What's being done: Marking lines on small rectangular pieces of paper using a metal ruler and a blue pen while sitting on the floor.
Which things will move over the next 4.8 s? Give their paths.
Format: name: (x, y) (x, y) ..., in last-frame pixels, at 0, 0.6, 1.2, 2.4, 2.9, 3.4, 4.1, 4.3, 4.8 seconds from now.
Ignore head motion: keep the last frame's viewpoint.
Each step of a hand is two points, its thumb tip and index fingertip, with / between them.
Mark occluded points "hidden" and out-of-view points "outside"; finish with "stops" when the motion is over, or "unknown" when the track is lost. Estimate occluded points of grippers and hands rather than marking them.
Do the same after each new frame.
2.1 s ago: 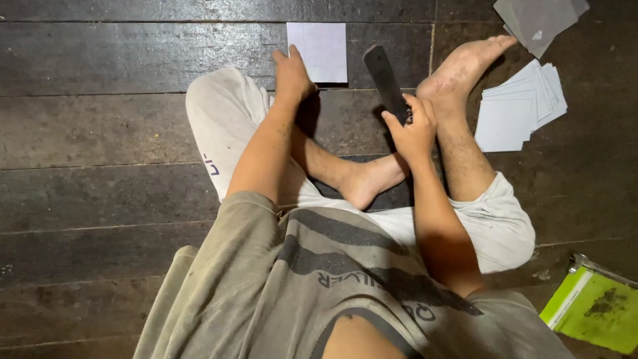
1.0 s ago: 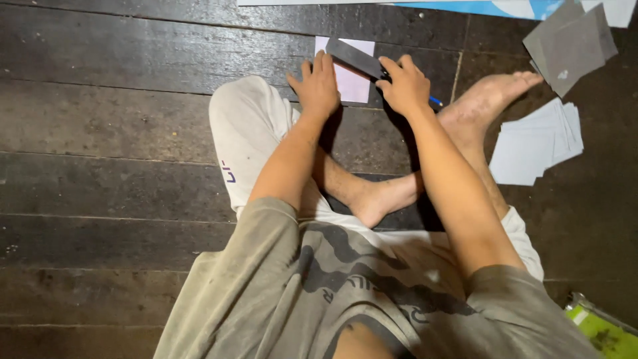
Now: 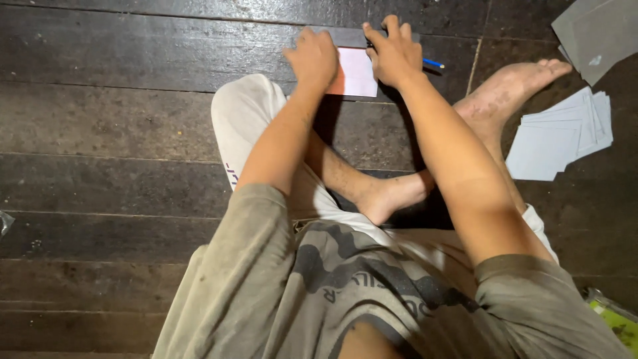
metal ruler: (364, 39) (345, 34) (351, 35) (351, 37) (360, 40) (392, 118) stops
blue pen: (425, 62) (387, 48) (355, 51) (366, 49) (466, 89) (454, 127) (415, 106) (416, 109) (414, 117)
left hand: (325, 43)/(322, 45) (320, 35)/(304, 11) (324, 31)/(306, 10) (325, 31)/(305, 14) (332, 55)/(328, 11) (376, 87)/(355, 49) (365, 76)/(338, 24) (358, 79)/(329, 22) (374, 75)/(345, 26)
right hand: (372, 51)/(365, 28) (400, 25)/(387, 23) (348, 48)/(361, 50) (361, 44)/(371, 49) (472, 78)/(479, 72) (464, 113)/(464, 101) (398, 105)/(404, 91) (398, 109)/(406, 95) (396, 115)/(403, 100)

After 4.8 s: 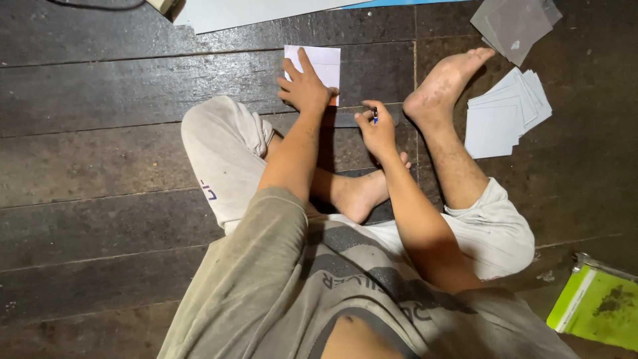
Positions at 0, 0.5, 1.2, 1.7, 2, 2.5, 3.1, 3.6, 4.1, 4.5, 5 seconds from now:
metal ruler: (345, 119) (345, 119) (365, 127) (365, 115) (361, 101) (360, 76) (301, 26) (257, 26) (315, 38) (323, 63) (323, 57)
blue pen: (375, 118) (383, 135) (530, 105) (499, 137) (501, 140) (551, 169) (538, 106) (357, 62) (349, 62) (391, 100) (394, 88)
square paper piece: (313, 75) (364, 69) (514, 34) stops
square paper piece: (491, 133) (491, 133) (491, 133) (496, 140) (502, 142) (514, 141) (505, 99) (326, 81) (322, 80) (315, 79) (308, 83)
left hand: (335, 89)/(300, 50) (351, 65)/(344, 44) (339, 140)/(344, 117) (345, 128)/(339, 115) (339, 119)/(334, 103) (338, 105)/(331, 88) (296, 64)/(280, 45) (267, 52)/(248, 31) (301, 69)/(292, 45) (303, 81)/(301, 59) (296, 60)/(294, 55)
right hand: (359, 119)/(362, 104) (386, 95)/(390, 85) (517, 84)/(550, 74) (464, 147)/(510, 127) (477, 151)/(504, 137) (539, 151)/(545, 155) (529, 94)/(531, 91) (341, 70)/(349, 63) (331, 62)/(362, 58) (345, 81)/(353, 47) (345, 69)/(350, 50)

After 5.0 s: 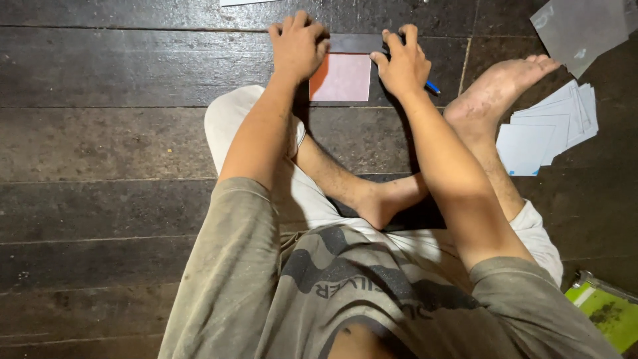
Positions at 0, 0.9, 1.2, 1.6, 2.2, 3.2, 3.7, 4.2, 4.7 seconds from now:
metal ruler: (357, 43) (340, 39) (342, 39) (343, 40) (344, 37) (387, 99) (419, 59) (424, 93) (423, 90)
blue pen: (427, 83) (342, 55) (369, 56) (362, 62) (417, 63) (434, 85) (442, 97) (445, 144) (426, 96)
square paper piece: (340, 69) (340, 69) (340, 69) (340, 69) (340, 69) (346, 67) (338, 84) (338, 75) (337, 77)
left hand: (324, 40)/(322, 34) (317, 36)/(303, 15) (317, 35)/(303, 15) (318, 36)/(302, 20) (318, 34)/(301, 19) (351, 63)/(343, 14) (343, 106)/(332, 64) (378, 68)/(356, 44) (335, 129)/(353, 73)
right hand: (376, 56)/(385, 35) (342, 55)/(354, 56) (372, 56)/(378, 58) (364, 61)/(372, 66) (421, 61)/(431, 67) (410, 112)/(415, 107) (412, 108)/(439, 76) (401, 117)/(420, 88) (403, 123)/(421, 96)

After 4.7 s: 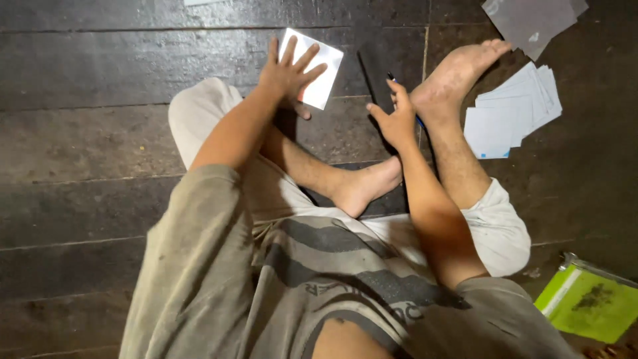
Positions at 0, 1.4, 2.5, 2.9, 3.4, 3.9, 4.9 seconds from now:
metal ruler: (390, 76) (342, 48) (317, 38) (313, 37) (321, 34) stops
blue pen: (393, 82) hidden hidden hidden hidden (400, 77) (316, 50)
square paper piece: (308, 68) (319, 57) stops
left hand: (309, 121)/(324, 65) (327, 88)/(312, 48) (318, 84)/(286, 35) (320, 86)/(286, 35) (292, 37)/(280, 31) (292, 37)/(272, 24) (293, 40)/(276, 29)
right hand: (373, 109)/(388, 82) (356, 73)/(361, 46) (334, 49)/(327, 27) (336, 45)/(330, 25) (352, 57)/(352, 17) (393, 104)/(395, 86) (317, 50)/(329, 50)

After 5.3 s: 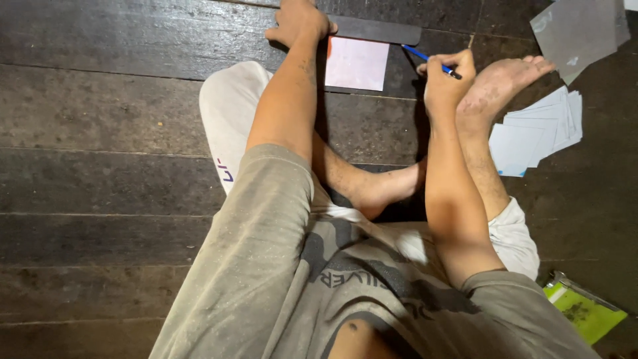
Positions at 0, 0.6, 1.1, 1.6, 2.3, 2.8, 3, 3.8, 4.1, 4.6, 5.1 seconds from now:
metal ruler: (365, 30) (364, 26) (365, 25) (399, 90) (419, 89) (416, 76) (412, 70) (368, 68) (366, 53) (357, 28) (359, 30)
blue pen: (432, 61) (387, 47) (444, 97) (448, 146) hidden hidden hidden (441, 85) (442, 67) (426, 51) (429, 54)
square paper piece: (357, 58) (357, 58) (357, 58) (357, 58) (362, 69) (357, 71) (356, 54) (354, 51) (354, 51) (348, 52) (347, 58)
left hand: (334, 27)/(315, 13) (332, 25)/(313, 7) (332, 46)/(326, 12) (363, 87)/(367, 64) (337, 77)/(332, 65) (351, 101)/(343, 58) (352, 84)/(339, 35) (302, 46)/(308, 13) (303, 51)/(303, 6) (336, 61)/(317, 13) (326, 27)/(316, 21)
right hand: (436, 60)/(446, 65) (474, 70)/(542, 64) (456, 95)/(469, 86) (473, 75)/(551, 75) (418, 128)/(435, 108) (412, 114)/(431, 93) (407, 109)/(427, 87) (385, 83)/(386, 55) (384, 65)/(385, 39) (363, 42)/(362, 18) (363, 43)/(362, 11)

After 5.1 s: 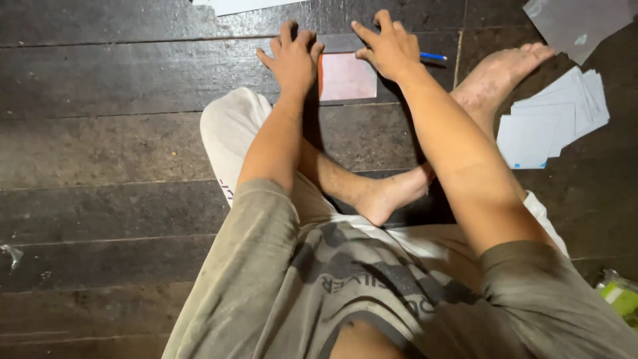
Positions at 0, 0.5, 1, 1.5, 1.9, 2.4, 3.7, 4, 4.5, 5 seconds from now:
metal ruler: (353, 43) (354, 43) (354, 44) (356, 43) (351, 43) (353, 41) (446, 102) (444, 101) (446, 103) (452, 102)
blue pen: (426, 56) (368, 58) (352, 59) (411, 63) (345, 58) (429, 65) hidden (448, 144) stops
square paper piece: (348, 69) (348, 69) (348, 69) (348, 69) (348, 69) (348, 69) (359, 75) (360, 89) stops
left hand: (321, 44)/(311, 40) (322, 43)/(288, 16) (322, 42)/(288, 17) (321, 42)/(288, 16) (319, 42)/(287, 17) (318, 43)/(300, 21) (359, 108)/(354, 62) (346, 80)/(335, 63) (344, 88)/(334, 68) (337, 92)/(332, 66)
right hand: (359, 54)/(354, 24) (375, 39)/(370, 53) (347, 60)/(357, 60) (410, 61)/(417, 65) (342, 57)/(351, 60) (429, 60)/(436, 55) (426, 146)/(449, 130) (418, 145)/(439, 130) (419, 144)/(439, 133) (423, 142)/(441, 134)

